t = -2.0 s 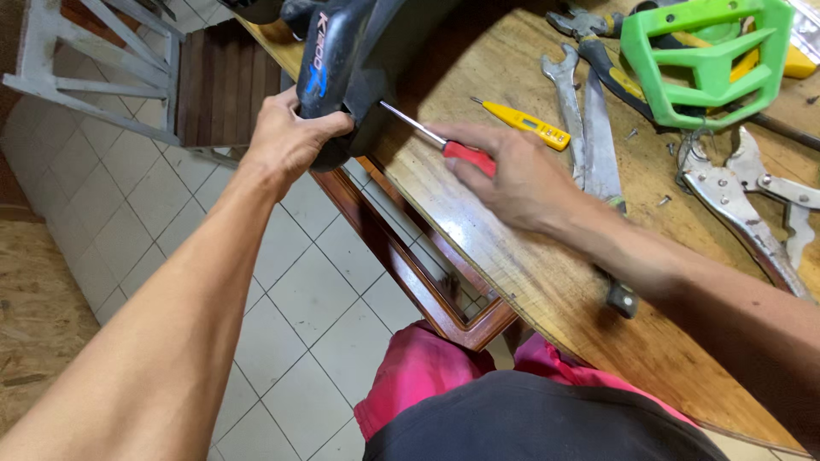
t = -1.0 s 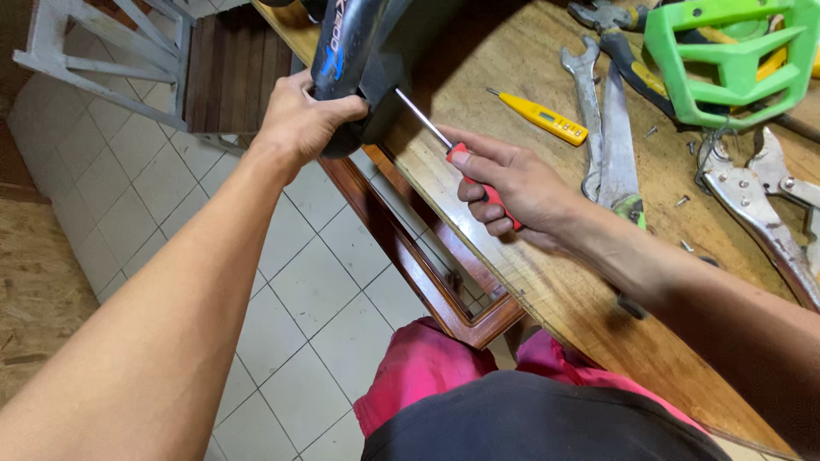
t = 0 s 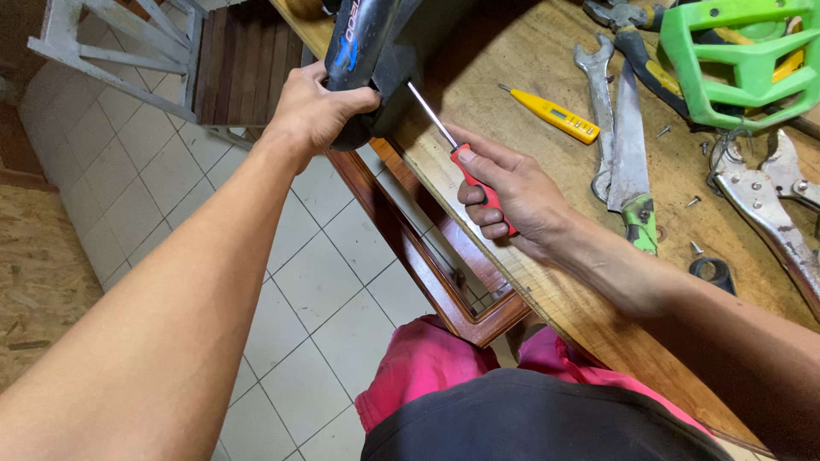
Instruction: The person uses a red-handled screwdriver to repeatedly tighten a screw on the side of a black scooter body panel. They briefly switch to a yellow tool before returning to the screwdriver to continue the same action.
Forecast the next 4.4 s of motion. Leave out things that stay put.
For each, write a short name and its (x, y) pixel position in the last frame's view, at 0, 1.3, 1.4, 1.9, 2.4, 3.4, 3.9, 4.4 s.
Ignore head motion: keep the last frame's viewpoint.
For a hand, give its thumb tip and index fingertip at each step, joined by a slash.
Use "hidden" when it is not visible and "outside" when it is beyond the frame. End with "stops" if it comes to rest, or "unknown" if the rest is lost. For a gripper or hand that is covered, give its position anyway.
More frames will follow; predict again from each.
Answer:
red-handled screwdriver: (463, 156) (460, 154) (460, 153) (466, 148) (473, 143) stops
right hand: (463, 154)/(444, 128) (466, 145)/(442, 131) (461, 144)/(432, 155) (466, 144)/(459, 168) (472, 137)/(473, 164) (471, 143)/(458, 153) (465, 137)/(466, 167) (486, 143)/(459, 151)

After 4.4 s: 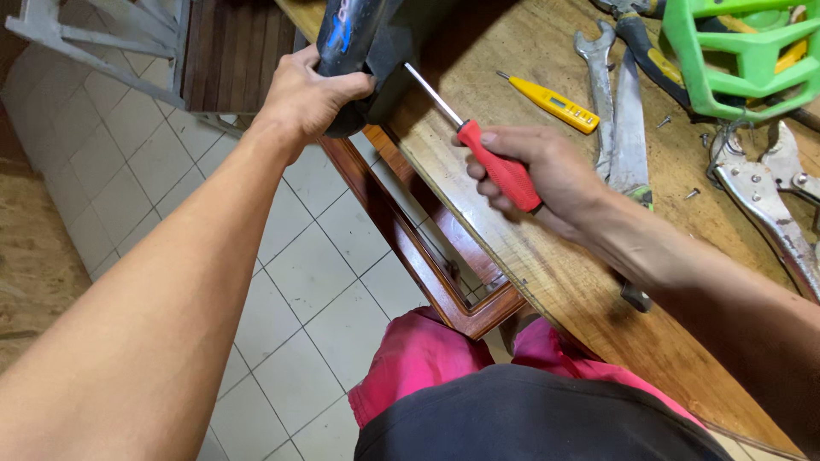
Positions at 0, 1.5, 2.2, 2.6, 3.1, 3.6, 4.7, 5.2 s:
left hand: (366, 88)/(355, 73) (366, 92)/(355, 76) (367, 91)/(357, 35) (374, 90)/(362, 33) (375, 85)/(367, 39) (373, 85)/(366, 39) (372, 82)/(365, 45) (370, 79)/(365, 47)
right hand: (487, 135)/(459, 144) (487, 136)/(469, 145) (472, 134)/(445, 105) (468, 136)/(446, 106) (467, 154)/(456, 100) (501, 127)/(472, 125) (490, 124)/(443, 134) (498, 135)/(472, 143)

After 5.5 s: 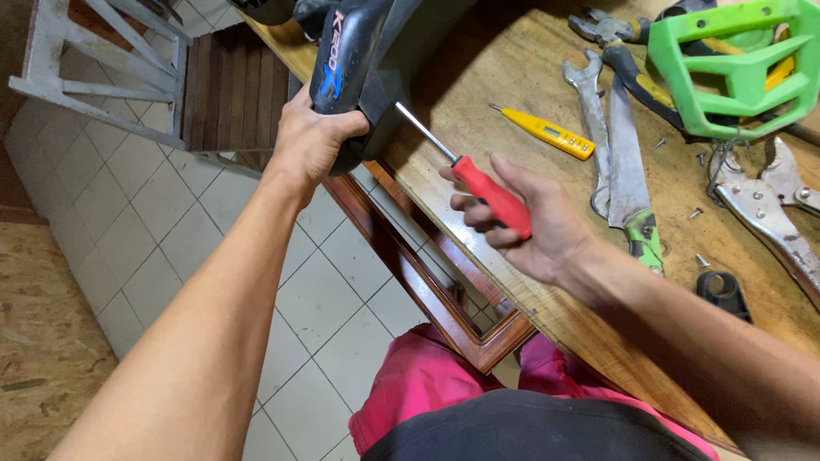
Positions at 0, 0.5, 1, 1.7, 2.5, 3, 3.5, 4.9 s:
right hand: (500, 161)/(456, 177) (462, 189)/(465, 166) (460, 178)/(442, 193) (498, 164)/(468, 185) (492, 165)/(471, 171) (451, 191)/(456, 173) (471, 151)/(426, 184) (479, 172)/(466, 180)

